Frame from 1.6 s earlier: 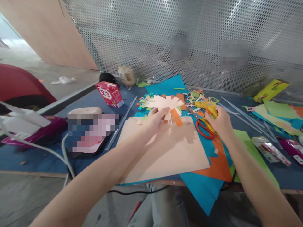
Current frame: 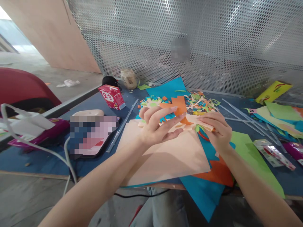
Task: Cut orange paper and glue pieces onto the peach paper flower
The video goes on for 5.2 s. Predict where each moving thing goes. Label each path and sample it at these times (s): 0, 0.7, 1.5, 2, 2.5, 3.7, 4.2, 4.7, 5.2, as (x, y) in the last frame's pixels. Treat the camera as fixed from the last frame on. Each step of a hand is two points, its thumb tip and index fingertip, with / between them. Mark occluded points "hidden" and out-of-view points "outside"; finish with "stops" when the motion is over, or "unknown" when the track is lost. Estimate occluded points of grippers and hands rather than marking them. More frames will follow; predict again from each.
peach paper flower with orange center: (194, 122) (194, 117) (191, 121) (187, 124) (187, 125) (188, 124) (188, 124) (193, 120) (195, 117)
orange paper strip: (184, 120) (188, 129) (180, 119) (176, 115) (175, 115) (176, 114) (176, 114) (181, 123) (185, 124)
left hand: (181, 131)/(183, 119) (181, 131)/(190, 129) (180, 122)/(182, 116) (177, 111)/(179, 107) (176, 109)/(177, 107) (174, 108)/(176, 108) (175, 110)/(175, 109) (182, 128)/(181, 124) (181, 132)/(186, 128)
right hand: (201, 124)/(199, 122) (206, 124)/(202, 121) (201, 123)/(198, 121) (196, 125)/(199, 121) (196, 125)/(199, 122) (196, 123)/(201, 122) (196, 123)/(201, 122) (203, 124)/(203, 123) (206, 125)/(208, 125)

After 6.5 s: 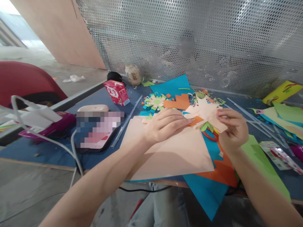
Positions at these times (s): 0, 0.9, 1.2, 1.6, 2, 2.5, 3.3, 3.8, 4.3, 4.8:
peach paper flower with orange center: (205, 112) (202, 115) (203, 115) (202, 116) (202, 118) (198, 121) stops
orange paper strip: (195, 121) (188, 117) (187, 117) (186, 117) (185, 110) (182, 111) stops
left hand: (185, 126)/(192, 122) (184, 120)/(190, 114) (184, 119)/(189, 114) (183, 119)/(190, 110) (182, 117)/(186, 101) (182, 115)/(181, 97) (182, 113)/(180, 102) (181, 113)/(179, 102) stops
right hand: (216, 122)/(220, 121) (213, 120)/(216, 118) (213, 119)/(215, 118) (213, 119)/(215, 118) (212, 116)/(216, 112) (205, 117)/(207, 116) stops

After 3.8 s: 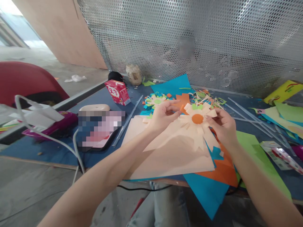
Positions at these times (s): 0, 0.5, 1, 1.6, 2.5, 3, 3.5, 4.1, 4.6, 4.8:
peach paper flower with orange center: (197, 119) (197, 119) (197, 119) (197, 120) (197, 120) (197, 120) (197, 120) (197, 120) (192, 124) (193, 124)
orange paper strip: (182, 108) (182, 108) (182, 109) (181, 109) (182, 111) (183, 113) (182, 112) (183, 112) (177, 113) (177, 113)
right hand: (206, 116)/(208, 115) (206, 117)/(208, 115) (206, 117)/(208, 115) (206, 116)/(207, 116) (206, 116)/(208, 116) (205, 117)/(207, 115) (205, 117)/(207, 115) (205, 117)/(206, 115) (200, 121)/(200, 119) (201, 121)/(200, 118)

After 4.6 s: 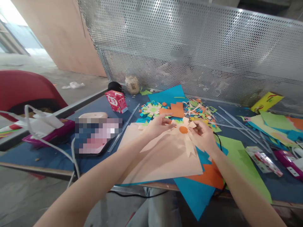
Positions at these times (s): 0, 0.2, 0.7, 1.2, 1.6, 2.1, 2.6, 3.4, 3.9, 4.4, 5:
peach paper flower with orange center: (183, 131) (184, 130) (183, 132) (184, 128) (186, 129) (187, 127) (185, 127) (183, 137) (179, 139) (180, 137) (181, 136)
orange paper strip: (169, 121) (170, 120) (168, 121) (166, 115) (164, 126) (160, 112) (164, 116) (170, 122) (171, 122) (170, 120) (171, 118)
left hand: (176, 125)/(173, 115) (176, 125)/(174, 114) (176, 125)/(174, 116) (169, 117)/(167, 108) (165, 129)/(168, 122) (164, 115)/(163, 109) (170, 119)/(167, 114) (173, 125)/(172, 118) (176, 124)/(172, 115) (174, 123)/(170, 115) (175, 121)/(172, 116)
right hand: (190, 128)/(190, 126) (191, 128)/(190, 126) (189, 128)/(190, 125) (190, 128)/(193, 128) (192, 129)/(194, 127) (193, 127)/(195, 127) (191, 128)/(194, 124) (188, 134)/(190, 133) (183, 135)/(187, 136) (186, 133)/(187, 132) (186, 132)/(187, 132)

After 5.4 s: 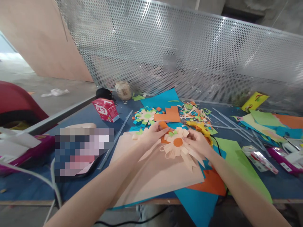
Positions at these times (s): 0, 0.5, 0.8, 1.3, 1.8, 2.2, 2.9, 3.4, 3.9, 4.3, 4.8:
yellow hot glue gun: (199, 126) (199, 125) (198, 125) (200, 117) (188, 125) (187, 126) (185, 126) (185, 126) (186, 125) (186, 125) (193, 121)
left hand: (172, 127)/(169, 122) (168, 129)/(164, 120) (168, 129)/(164, 121) (169, 127)/(168, 125) (168, 127)/(166, 126) (166, 126)/(165, 125) (165, 125)/(164, 126) (165, 125)/(164, 126) (165, 124)/(164, 125) (167, 124)/(165, 124) (167, 125)/(166, 123)
right hand: (183, 139)/(185, 139) (196, 128)/(204, 125) (197, 128)/(205, 129) (198, 127)/(205, 122) (190, 135)/(193, 127) (189, 136)/(192, 130) (189, 136)/(191, 131) (190, 136)/(191, 131) (191, 134)/(192, 130) (191, 134)/(192, 131) (193, 130)/(196, 126)

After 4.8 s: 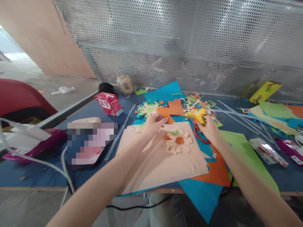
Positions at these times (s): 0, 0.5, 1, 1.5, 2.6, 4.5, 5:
orange paper strip: (166, 117) (167, 117) (167, 116) (173, 122) (173, 127) (173, 138) (173, 138)
yellow hot glue gun: (197, 114) (194, 118) (197, 113) (195, 113) (189, 115) (187, 118) (191, 117)
left hand: (170, 118)/(168, 116) (170, 119)/(169, 119) (170, 118)/(169, 118) (172, 123)/(172, 125) (170, 118)/(171, 119) unknown
right hand: (197, 123)/(200, 118) (199, 121)/(200, 121) (203, 117)/(203, 117) (200, 117)/(200, 116) (196, 119)/(197, 117) stops

